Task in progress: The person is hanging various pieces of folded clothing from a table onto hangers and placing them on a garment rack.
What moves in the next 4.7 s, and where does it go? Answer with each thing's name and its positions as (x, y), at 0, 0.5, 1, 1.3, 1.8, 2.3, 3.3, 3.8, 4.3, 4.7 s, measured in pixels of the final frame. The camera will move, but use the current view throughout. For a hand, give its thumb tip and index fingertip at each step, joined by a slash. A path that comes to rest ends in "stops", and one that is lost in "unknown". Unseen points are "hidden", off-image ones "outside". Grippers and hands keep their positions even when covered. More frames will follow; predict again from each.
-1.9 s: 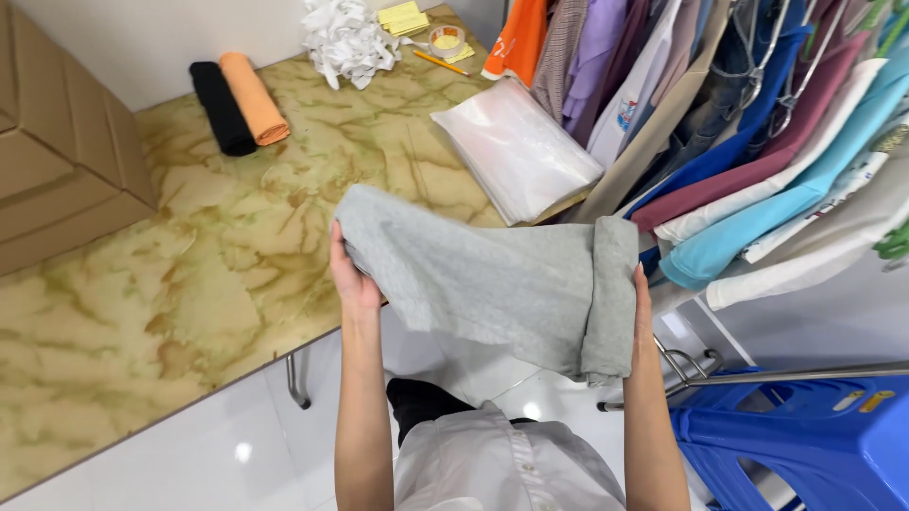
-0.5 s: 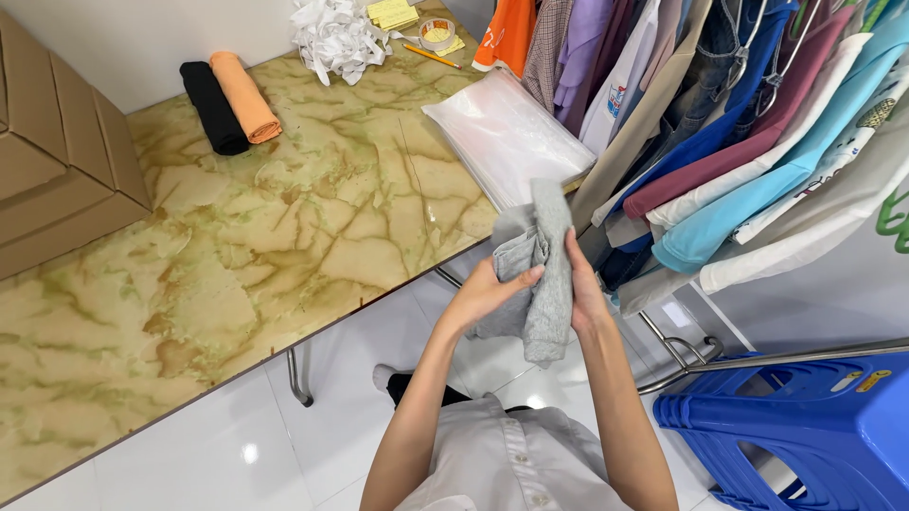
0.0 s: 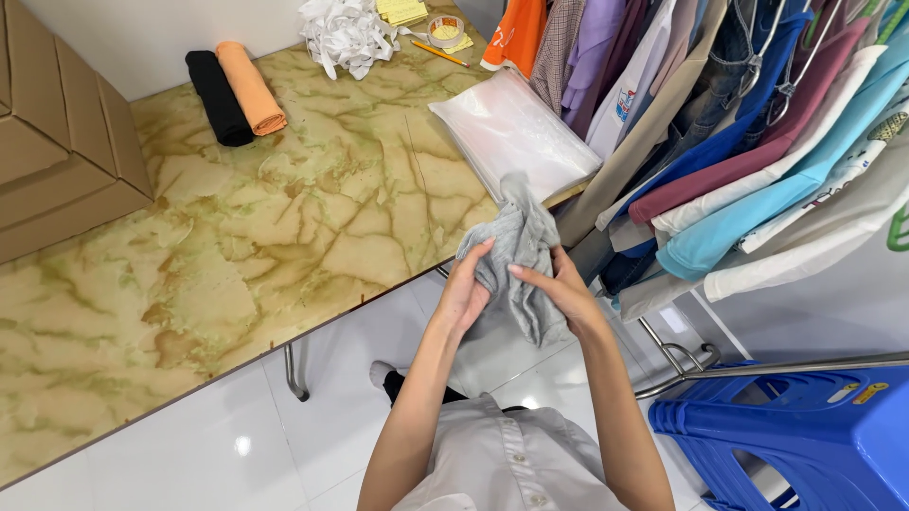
grey T-shirt: (516, 258) (527, 288) (581, 287) (596, 286) (645, 302) (704, 295) (685, 288) (608, 282) (576, 290) (582, 312)
silver metal hanger: hidden hidden outside outside outside outside outside outside outside (787, 281)
left hand: (491, 240)/(497, 234) (546, 272)/(511, 247) (599, 254)/(589, 249) (550, 217)/(555, 210) (575, 185)/(583, 182) (644, 153)/(649, 158) (665, 180)/(644, 186) (677, 228)/(664, 227) (642, 234)/(627, 235) (650, 253)/(638, 253)
right hand: (510, 271)/(541, 232) (535, 265)/(535, 267) (592, 270)/(577, 275) (723, 268)/(703, 271) (851, 292)/(828, 288) outside outside/(881, 335) (858, 310)/(827, 332) (863, 294)/(817, 332) (780, 271)/(745, 307)

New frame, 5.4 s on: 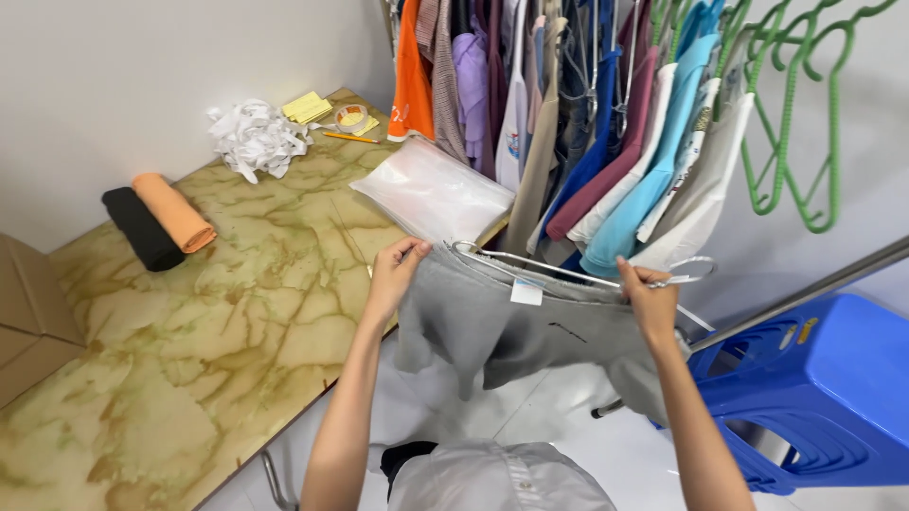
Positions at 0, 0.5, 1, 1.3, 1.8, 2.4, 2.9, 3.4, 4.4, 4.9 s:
grey T-shirt: (523, 329) (513, 317) (524, 334) (531, 337) (519, 325) (504, 311) (506, 317) (610, 362) (737, 320) (728, 242)
silver metal hanger: (589, 281) (556, 265) (558, 262) (541, 267) (519, 266) (503, 256) (510, 255) (642, 301) (808, 204) (823, 97)
left hand: (429, 243)/(435, 253) (402, 246)/(406, 258) (430, 255)/(423, 258) (462, 253)/(453, 261) (478, 266)/(466, 268) (457, 240)/(447, 243) (457, 241)/(447, 246) (577, 282)/(569, 284) (671, 204)/(679, 189) (625, 162)/(634, 160)
right hand: (617, 262)/(621, 298) (590, 248)/(608, 282) (568, 236)/(590, 267) (542, 253)/(554, 270) (533, 246)/(538, 264) (600, 299)/(596, 269) (620, 306)/(619, 273) (723, 327)/(730, 353) (822, 235)/(817, 234) (804, 137)/(802, 136)

